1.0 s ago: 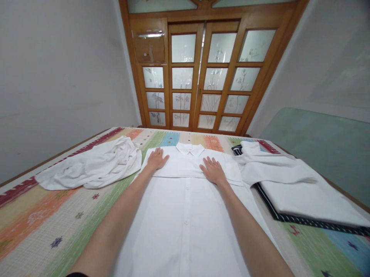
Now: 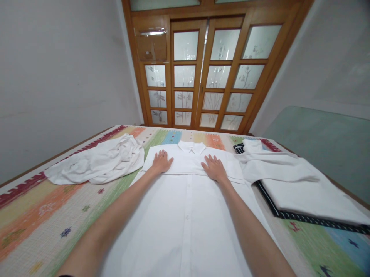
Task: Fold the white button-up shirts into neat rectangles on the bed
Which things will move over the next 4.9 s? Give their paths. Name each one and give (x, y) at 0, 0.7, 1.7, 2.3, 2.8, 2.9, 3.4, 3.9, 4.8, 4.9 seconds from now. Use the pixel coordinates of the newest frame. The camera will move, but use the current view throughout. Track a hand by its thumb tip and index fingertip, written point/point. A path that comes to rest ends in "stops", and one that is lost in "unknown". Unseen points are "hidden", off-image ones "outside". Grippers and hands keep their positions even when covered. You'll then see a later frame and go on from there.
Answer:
right hand: (203, 164)/(205, 158) (208, 168)/(213, 161) (218, 163)/(227, 159) (172, 165)/(175, 158) (206, 165)/(210, 159) (211, 167)/(215, 160) (221, 169)/(220, 168) (224, 169)/(218, 165) stops

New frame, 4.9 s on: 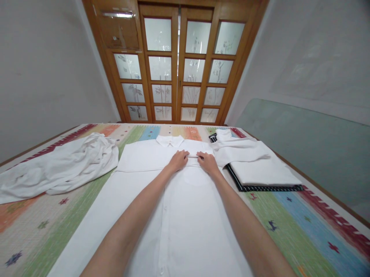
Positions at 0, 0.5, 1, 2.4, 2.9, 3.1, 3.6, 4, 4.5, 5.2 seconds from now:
left hand: (185, 158)/(189, 155) (190, 157)/(192, 159) (186, 159)/(189, 160) (181, 156)/(182, 152) (178, 157)/(179, 159) (177, 157)/(178, 160) (169, 159)/(171, 158) (163, 161)/(167, 155) (169, 158)/(163, 151) (147, 155)/(147, 149)

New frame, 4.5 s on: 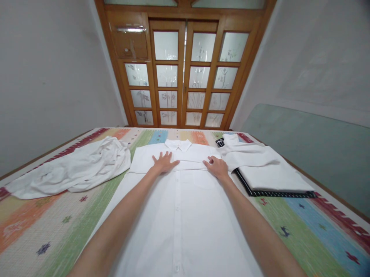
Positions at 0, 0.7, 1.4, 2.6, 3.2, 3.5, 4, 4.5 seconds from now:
left hand: (178, 161)/(172, 154) (157, 158)/(156, 152) (147, 162)/(153, 154) (149, 160)/(153, 155) stops
right hand: (205, 162)/(208, 162) (210, 162)/(209, 162) (215, 165)/(210, 165) (211, 165)/(212, 158) (197, 166)/(198, 160) (185, 166)/(188, 159) (193, 167)/(198, 161) (187, 167)/(194, 161)

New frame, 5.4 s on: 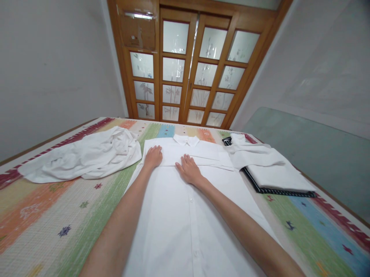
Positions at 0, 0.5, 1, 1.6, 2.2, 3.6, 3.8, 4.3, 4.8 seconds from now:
left hand: (159, 152)/(162, 149) (159, 152)/(161, 149) (159, 152)/(162, 149) (159, 152)/(161, 149) (159, 152)/(162, 149) (169, 155)/(163, 148) (168, 155)/(163, 148) (164, 153)/(163, 148) (164, 153)/(163, 149)
right hand: (176, 164)/(181, 158) (186, 169)/(190, 162) (185, 169)/(188, 162) (176, 169)/(178, 162) (186, 167)/(190, 170) (170, 175)/(170, 163) (167, 169)/(164, 169) (186, 159)/(191, 152) (179, 157)/(181, 152)

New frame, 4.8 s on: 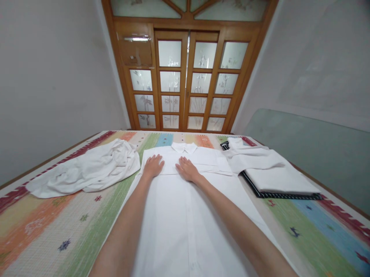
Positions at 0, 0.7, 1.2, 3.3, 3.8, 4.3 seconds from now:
left hand: (163, 162)/(162, 158) (163, 162)/(161, 158) (162, 162)/(162, 157) (157, 177)/(158, 171) (165, 178)/(161, 169) (164, 177)/(160, 169)
right hand: (177, 165)/(179, 160) (198, 162)/(203, 156) (207, 169)/(214, 162) unknown

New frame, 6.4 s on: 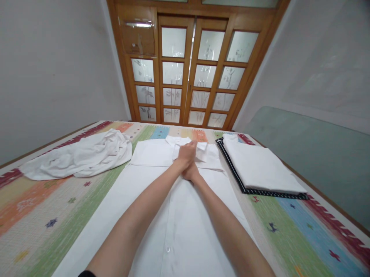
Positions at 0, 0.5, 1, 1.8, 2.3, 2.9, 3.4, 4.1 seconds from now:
left hand: (194, 148)/(195, 143) (141, 155)/(135, 150) (142, 156)/(132, 148) (136, 155)/(131, 151) (137, 155)/(132, 151) (137, 155)/(131, 151) (139, 155)/(141, 152) (140, 155)/(139, 148)
right hand: (176, 167)/(175, 159) (174, 165)/(175, 156) (193, 160)/(195, 155) (213, 148)/(213, 148) (212, 147)/(213, 147) (214, 151)/(214, 148) (215, 152)/(215, 149) (215, 146)/(215, 143)

